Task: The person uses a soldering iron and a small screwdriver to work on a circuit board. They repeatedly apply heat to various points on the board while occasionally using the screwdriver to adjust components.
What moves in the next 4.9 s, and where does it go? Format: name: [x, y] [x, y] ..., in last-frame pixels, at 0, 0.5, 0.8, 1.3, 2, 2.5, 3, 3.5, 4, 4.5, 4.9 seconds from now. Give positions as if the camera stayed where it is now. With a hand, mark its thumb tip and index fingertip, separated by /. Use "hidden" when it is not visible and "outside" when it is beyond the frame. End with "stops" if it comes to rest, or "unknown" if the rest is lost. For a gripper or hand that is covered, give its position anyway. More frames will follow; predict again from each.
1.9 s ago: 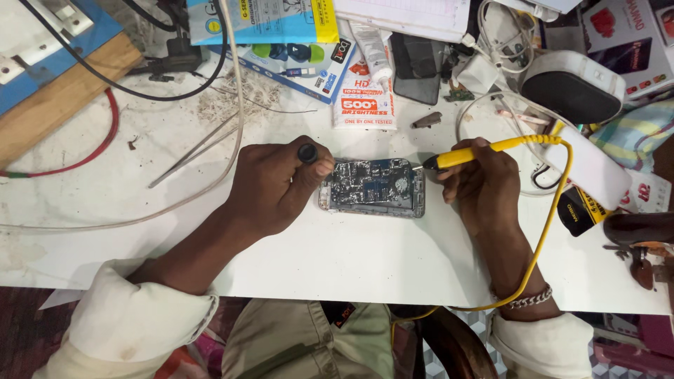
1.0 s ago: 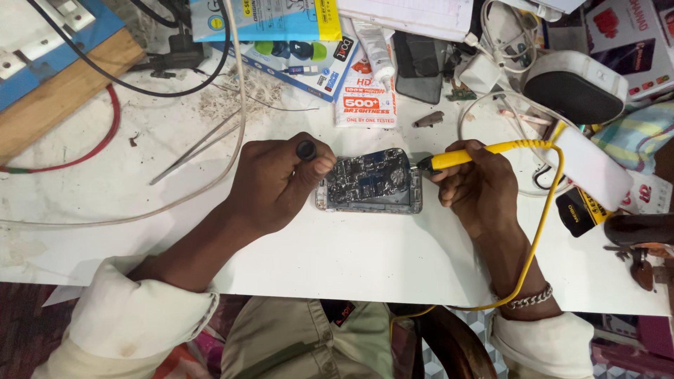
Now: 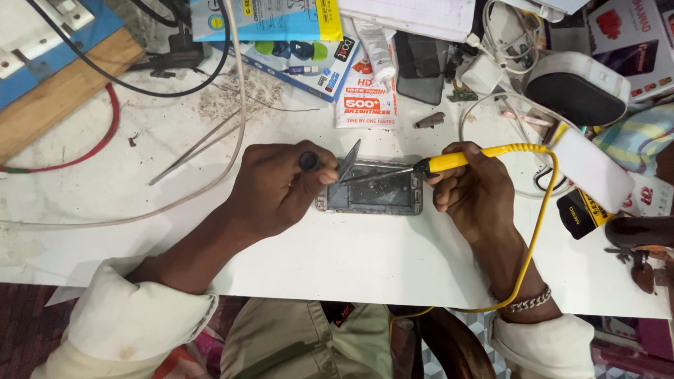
yellow soldering iron: [444, 162] [443, 163] [442, 164] [451, 159] [443, 159] [455, 156] [470, 185] [464, 190] [482, 182] [478, 176] [485, 177]
small black screwdriver: [314, 166] [340, 200] [350, 213] [351, 208] [311, 151] [316, 154] [317, 151] [317, 155] [312, 150] [305, 133] [293, 128]
blue circuit board: [347, 168] [356, 175] [358, 178] [354, 179] [344, 191] [345, 194] [343, 193] [343, 193] [339, 185] [335, 183] [331, 185]
left hand: [336, 174]/[329, 170] [336, 201]/[344, 185] [344, 212]/[350, 199] [341, 208]/[343, 196] [327, 154]/[320, 147] [329, 161]/[323, 159] [328, 159]/[318, 158] [331, 163]/[317, 161] [325, 158]/[314, 160] [317, 140]/[305, 148] [303, 125]/[300, 136]
right hand: [473, 147]/[448, 153] [474, 146]/[447, 155] [471, 148]/[445, 156] [481, 144]/[456, 152] [478, 148]/[454, 151] [498, 145]/[467, 148] [514, 155]/[477, 181] [508, 163]/[474, 178] [537, 156]/[497, 175] [522, 154]/[490, 165] [526, 158]/[500, 170]

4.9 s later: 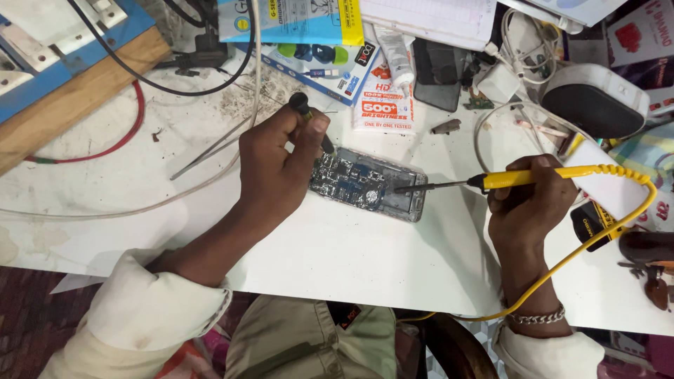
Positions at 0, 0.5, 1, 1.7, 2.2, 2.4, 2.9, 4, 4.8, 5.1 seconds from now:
yellow soldering iron: [500, 180] [520, 196] [531, 204] [503, 167] [543, 184] [516, 186] [478, 165] [487, 167] [480, 172] [481, 167]
small black screwdriver: [314, 124] [321, 127] [330, 139] [329, 154] [320, 150] [314, 150] [327, 155] [328, 152] [323, 164] [323, 166]
blue circuit board: [349, 182] [353, 183] [363, 207] [362, 208] [362, 208] [362, 208] [359, 212] [364, 208] [363, 214] [364, 213]
gray phone chassis: [375, 186] [379, 189] [385, 204] stops
left hand: [324, 122]/[320, 133] [330, 125]/[328, 127] [336, 132]/[335, 133] [337, 150]/[339, 160] [326, 135]/[325, 152] [318, 127]/[322, 147] [336, 141]/[316, 168] [334, 144]/[330, 156] [332, 150]/[326, 164] [335, 153]/[324, 173]
right hand: [543, 162]/[516, 174] [565, 183]/[546, 194] [580, 189]/[562, 196] [561, 169]/[525, 164] [640, 152]/[557, 182] [623, 136]/[540, 171] [558, 123]/[505, 143] [580, 150]/[520, 151] [549, 145]/[507, 151] [551, 143]/[506, 151]

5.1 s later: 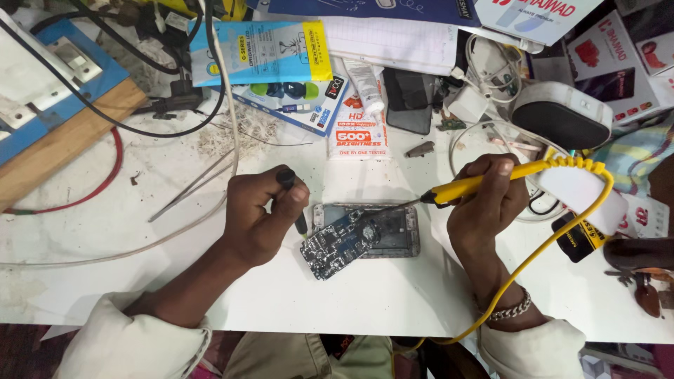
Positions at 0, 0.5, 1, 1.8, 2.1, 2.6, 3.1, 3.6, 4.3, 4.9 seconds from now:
small black screwdriver: [295, 201] [310, 204] [312, 203] [310, 197] [306, 194] [306, 195] [307, 198] [319, 224] [327, 227] [319, 221]
blue circuit board: [340, 243] [338, 242] [337, 240] [335, 233] [336, 233] [338, 233] [338, 233] [339, 234] [338, 234] [333, 225]
left hand: [305, 189]/[298, 207] [319, 202]/[299, 220] [322, 204]/[305, 215] [324, 201]/[299, 205] [320, 194]/[291, 204] [321, 193]/[296, 202] [321, 195]/[284, 214] [332, 240]/[322, 242] [341, 246]/[297, 242] [332, 231]/[303, 225]

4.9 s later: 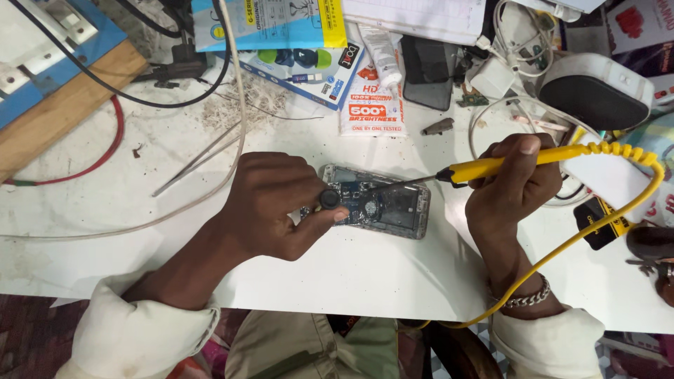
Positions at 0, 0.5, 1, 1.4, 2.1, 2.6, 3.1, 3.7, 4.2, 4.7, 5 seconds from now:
yellow soldering iron: [470, 171] [467, 175] [466, 180] [467, 185] [480, 182] [481, 182] [481, 184] [492, 175] stops
small black screwdriver: [330, 203] [328, 195] [334, 186] [332, 182] [324, 178] [322, 168] [309, 169] [296, 151] [296, 139] stops
blue circuit board: [344, 207] [340, 205] [341, 201] [340, 202] [352, 191] [352, 189] [349, 193] [348, 189] [346, 190] [348, 193] [350, 195]
left hand: [344, 215]/[312, 207] [345, 202]/[311, 197] [346, 200]/[308, 198] [346, 194]/[312, 193] [346, 189]/[313, 186] [342, 180]/[310, 174] [337, 182]/[303, 173] [318, 150]/[299, 144] [307, 140]/[303, 133] [300, 131]/[300, 127] [301, 129]/[299, 127]
right hand: [537, 144]/[496, 161] [528, 143]/[497, 162] [529, 150]/[498, 169] [530, 159]/[499, 172] [545, 157]/[514, 172] [547, 160]/[515, 175] [547, 158]/[517, 173] [572, 149]/[530, 164] [576, 151]/[536, 165] stops

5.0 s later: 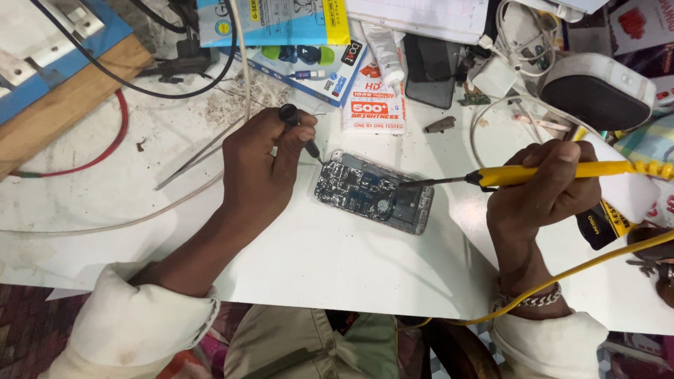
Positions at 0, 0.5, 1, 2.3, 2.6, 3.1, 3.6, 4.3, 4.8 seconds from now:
yellow soldering iron: [500, 176] [502, 177] [508, 182] [490, 183] [481, 184] [487, 181] [498, 181] [498, 184] [497, 188]
small black screwdriver: [301, 133] [304, 133] [315, 151] [329, 165] [326, 169] [326, 174] [319, 169] [319, 167] [322, 163]
blue circuit board: [356, 192] [360, 196] [368, 214] [362, 217] [356, 211] stops
gray phone chassis: [378, 193] [381, 195] [387, 211] stops
left hand: [309, 126]/[306, 125] [310, 125]/[306, 123] [319, 144]/[314, 149] [343, 175]/[328, 173] [341, 172]/[333, 172] [345, 183]/[332, 178] [337, 173]/[327, 173] [338, 175]/[321, 174] [337, 169]/[320, 170]
right hand: [577, 150]/[537, 170] [580, 151]/[538, 170] [586, 146]/[544, 168] [558, 149]/[520, 170] [554, 150]/[516, 166] [570, 149]/[529, 167] [577, 139]/[529, 164] [579, 146]/[534, 167] [584, 162]/[538, 173]

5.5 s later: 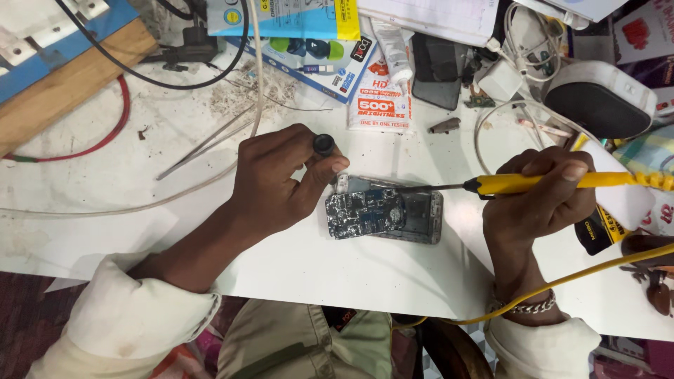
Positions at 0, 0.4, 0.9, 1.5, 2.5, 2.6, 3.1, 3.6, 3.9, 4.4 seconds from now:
yellow soldering iron: [499, 184] [498, 184] [496, 183] [496, 182] [501, 185] [502, 179] [505, 171] stops
small black screwdriver: [329, 156] [338, 179] [345, 199] [344, 185] [342, 185] [342, 186] [330, 155] [318, 143] [314, 150] [301, 131]
blue circuit board: [365, 213] [365, 213] [364, 212] [363, 207] [364, 206] [363, 207] [364, 206] [364, 206] [363, 207] [362, 198]
left hand: [345, 161]/[321, 166] [345, 189]/[306, 199] [355, 221]/[337, 216] [358, 206]/[339, 201] [357, 209]/[344, 198] [357, 210]/[347, 196] [346, 159]/[311, 168] [328, 130]/[306, 146] [321, 131]/[313, 151] [301, 109]/[303, 125]
right hand: [584, 171]/[538, 173] [583, 169]/[537, 172] [583, 169]/[537, 170] [580, 166]/[534, 173] [570, 147]/[547, 181] [563, 141]/[554, 168] [566, 130]/[541, 166] [563, 129]/[539, 169] [563, 126]/[538, 167] [562, 132]/[535, 169]

